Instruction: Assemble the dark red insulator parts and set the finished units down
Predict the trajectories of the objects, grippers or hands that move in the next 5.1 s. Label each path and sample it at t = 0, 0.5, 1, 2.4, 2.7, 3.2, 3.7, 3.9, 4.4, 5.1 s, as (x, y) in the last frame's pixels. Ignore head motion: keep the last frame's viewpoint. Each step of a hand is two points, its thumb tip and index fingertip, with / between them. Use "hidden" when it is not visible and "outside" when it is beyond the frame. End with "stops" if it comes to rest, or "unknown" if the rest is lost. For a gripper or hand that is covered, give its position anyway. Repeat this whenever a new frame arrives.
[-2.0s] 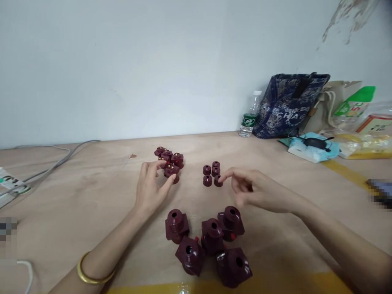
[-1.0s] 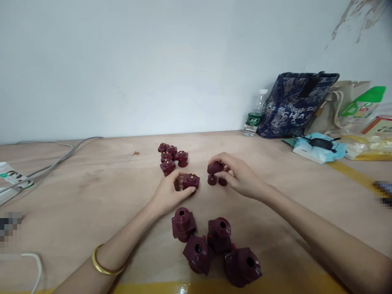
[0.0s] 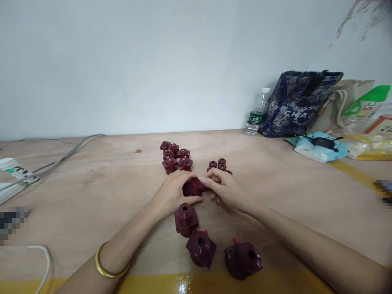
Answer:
dark red socket body: (201, 250) (201, 250) (201, 250) (201, 250) (201, 250) (201, 250) (200, 243) (220, 218) (194, 190) (179, 172)
dark red round cap: (201, 243) (201, 243) (201, 243) (201, 243) (201, 243) (201, 243) (201, 235) (225, 200) (208, 188) (216, 189)
dark red socket body: (243, 261) (243, 261) (220, 203) (194, 178) (195, 179) (189, 174) (182, 164) (183, 156) stops
dark red round cap: (251, 256) (251, 256) (227, 190) (224, 189) (224, 180) (223, 183) (229, 173) stops
dark red socket body: (192, 187) (180, 169) (177, 168) (177, 168) (173, 163) (169, 162) stops
dark red round cap: (205, 185) (217, 179) (212, 178) stops
left hand: (203, 198)/(199, 178) (185, 177)/(175, 163) (204, 195)/(200, 188) (193, 184)/(187, 182) (184, 180)/(181, 182) (191, 174)/(192, 167) (188, 173)/(185, 169) (204, 193)/(203, 189) (206, 202)/(198, 186) (187, 176)/(177, 166)
right hand: (202, 179)/(205, 183) (220, 185)/(212, 177) (225, 194)/(221, 197) (227, 191)/(226, 190) (221, 187)/(218, 177) (219, 192)/(213, 185) (207, 252)/(205, 229) (218, 199)/(220, 199) (213, 192)/(205, 192) (217, 193)/(213, 186)

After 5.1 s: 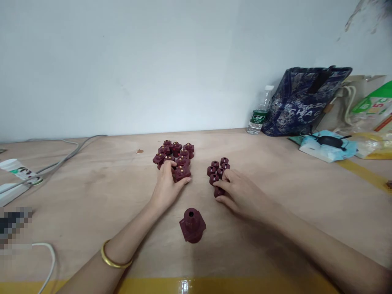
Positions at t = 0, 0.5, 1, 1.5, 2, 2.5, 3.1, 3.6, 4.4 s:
dark red socket body: (193, 228) (198, 214) (217, 207) (194, 187) (191, 169) (198, 184) (207, 195) (206, 196) (228, 237)
dark red round cap: (191, 217) (197, 207) (224, 189) (223, 182) (224, 182) (222, 175) (218, 191) (216, 193) (229, 225)
dark red round cap: (219, 190) (221, 173) stops
left hand: (189, 177)/(178, 166) (206, 231)/(204, 210) (220, 216)/(213, 186) (198, 189)/(199, 179) (196, 177)/(184, 160) (200, 188)/(200, 176) (207, 201)/(214, 185) (210, 202)/(215, 188) (198, 191)/(194, 168)
right hand: (220, 194)/(215, 187) (208, 207)/(212, 191) (211, 189)/(221, 192) (229, 187)/(221, 181) (223, 187)/(217, 173) (227, 181)/(218, 170) (220, 196)/(216, 186) (219, 196)/(214, 182) (234, 179)/(228, 173)

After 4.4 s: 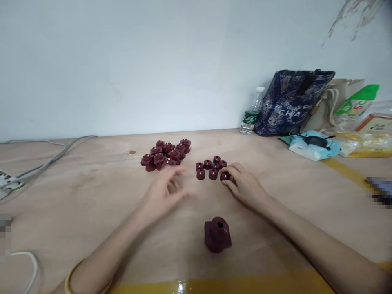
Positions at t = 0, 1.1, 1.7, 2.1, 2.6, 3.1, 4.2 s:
dark red socket body: (172, 162) (196, 192) (210, 200) (234, 221) stops
dark red round cap: (213, 174) (213, 174) (213, 174) (213, 175) (210, 200) (210, 182) (209, 187)
dark red socket body: (176, 155) (176, 155) (176, 155) (176, 155) (184, 169) (193, 185) (196, 192)
dark red round cap: (225, 176) (207, 187) (211, 193) (226, 237) stops
left hand: (189, 193)/(186, 169) (197, 196)/(202, 183) (213, 207)/(210, 193) (179, 170)/(176, 162) (184, 174)/(177, 158) (195, 192)/(200, 178) (202, 199)/(204, 186)
right hand: (226, 179)/(221, 173) (205, 191)/(208, 187) (224, 173)/(221, 166) (217, 180)/(212, 171) (213, 206)/(212, 201) (217, 187)/(208, 176) (211, 194)/(206, 172)

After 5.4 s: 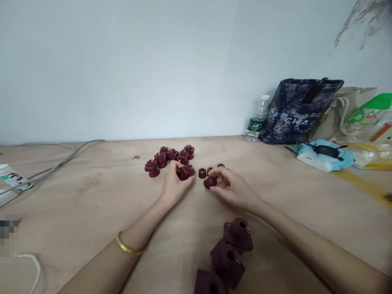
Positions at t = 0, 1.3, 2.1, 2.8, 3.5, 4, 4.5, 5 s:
dark red socket body: (152, 167) (152, 167) (191, 181) (198, 186) (183, 216) (184, 260) stops
dark red round cap: (210, 182) (216, 214) stops
dark red socket body: (186, 172) (215, 217) (215, 225) stops
dark red socket body: (183, 157) (183, 157) (183, 157) (183, 157) (183, 157) (184, 155) (197, 173) (191, 171)
dark red round cap: (219, 175) (219, 175) (205, 174) (208, 182) (181, 206) (181, 254) stops
left hand: (194, 175)/(187, 167) (212, 209)/(216, 197) (195, 186)/(200, 171) (199, 192)/(203, 176) (177, 234)/(199, 206) (189, 158)/(182, 152) (201, 179)/(198, 168) (193, 168)/(187, 166)
right hand: (213, 187)/(207, 177) (223, 169)/(220, 163) (212, 179)/(203, 169) (204, 183)/(209, 185) (225, 167)/(220, 158) (217, 177)/(213, 172) (211, 179)/(206, 170) (210, 182)/(208, 173)

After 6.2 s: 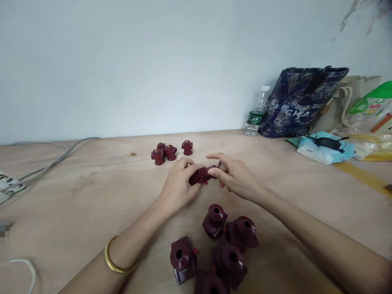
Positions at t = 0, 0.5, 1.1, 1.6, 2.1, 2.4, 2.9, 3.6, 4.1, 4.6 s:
dark red socket body: (158, 156) (158, 156) (192, 167) (195, 172) (199, 173) (200, 175) (223, 204) (224, 209) stops
dark red socket body: (199, 176) (195, 216) stops
dark red socket body: (171, 152) (171, 152) (171, 152) (171, 152) (171, 152) (171, 152) (171, 152) (189, 169) (197, 172) (201, 175)
dark red round cap: (212, 171) (194, 205) stops
dark red round cap: (201, 169) (201, 169) (210, 163) (208, 168) (212, 171) (211, 173) (226, 196) (226, 202) stops
dark red round cap: (220, 164) (220, 164) (220, 164) (220, 164) (220, 164) (220, 164) (220, 164) (213, 160) (209, 169) (210, 174)
left hand: (202, 182)/(207, 167) (175, 200)/(193, 185) (200, 174)/(196, 160) (205, 180)/(205, 163) (206, 182)/(207, 165) (207, 184)/(209, 168) (207, 172)/(222, 200) (199, 172)/(191, 162) (209, 180)/(206, 165) (209, 182)/(209, 166)
right hand: (209, 169)/(207, 159) (223, 165)/(216, 160) (216, 168)/(208, 158) (210, 174)/(205, 164) (209, 170)/(216, 176) (207, 174)/(207, 164) (231, 152)/(232, 152) (218, 163)/(211, 154) (209, 170)/(206, 165) (208, 171)/(204, 158)

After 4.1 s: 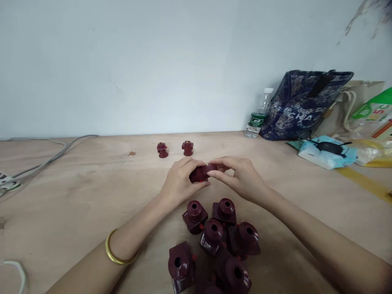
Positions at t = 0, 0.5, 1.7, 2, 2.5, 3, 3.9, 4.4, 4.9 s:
dark red socket body: (198, 174) (201, 177) (201, 206) stops
dark red socket body: (187, 148) (187, 148) (194, 168) (198, 171) (217, 188) (223, 197) stops
dark red socket body: (162, 149) (162, 149) (162, 149) (162, 149) (162, 149) (161, 148) (204, 173) (203, 186) (203, 184)
dark red round cap: (209, 171) (211, 176) (201, 196) stops
dark red round cap: hidden hidden (209, 165) (210, 168) (219, 178) (226, 189) stops
dark red round cap: (239, 177) (239, 177) (239, 177) (239, 177) (239, 177) (231, 174) (217, 170) (203, 178) (204, 176)
left hand: (209, 182)/(207, 166) (209, 184)/(210, 168) (202, 174)/(201, 162) (206, 175)/(207, 164) (220, 181)/(221, 180) (172, 149)/(159, 140) (209, 179)/(211, 166) (196, 166)/(208, 169) (196, 161)/(207, 170)
right hand: (210, 172)/(207, 167) (209, 173)/(205, 159) (214, 169)/(206, 160) (209, 171)/(210, 166) (240, 140)/(243, 156) (233, 180)/(227, 177) (212, 166)/(224, 178) (237, 141)/(230, 153) (200, 173)/(206, 178)

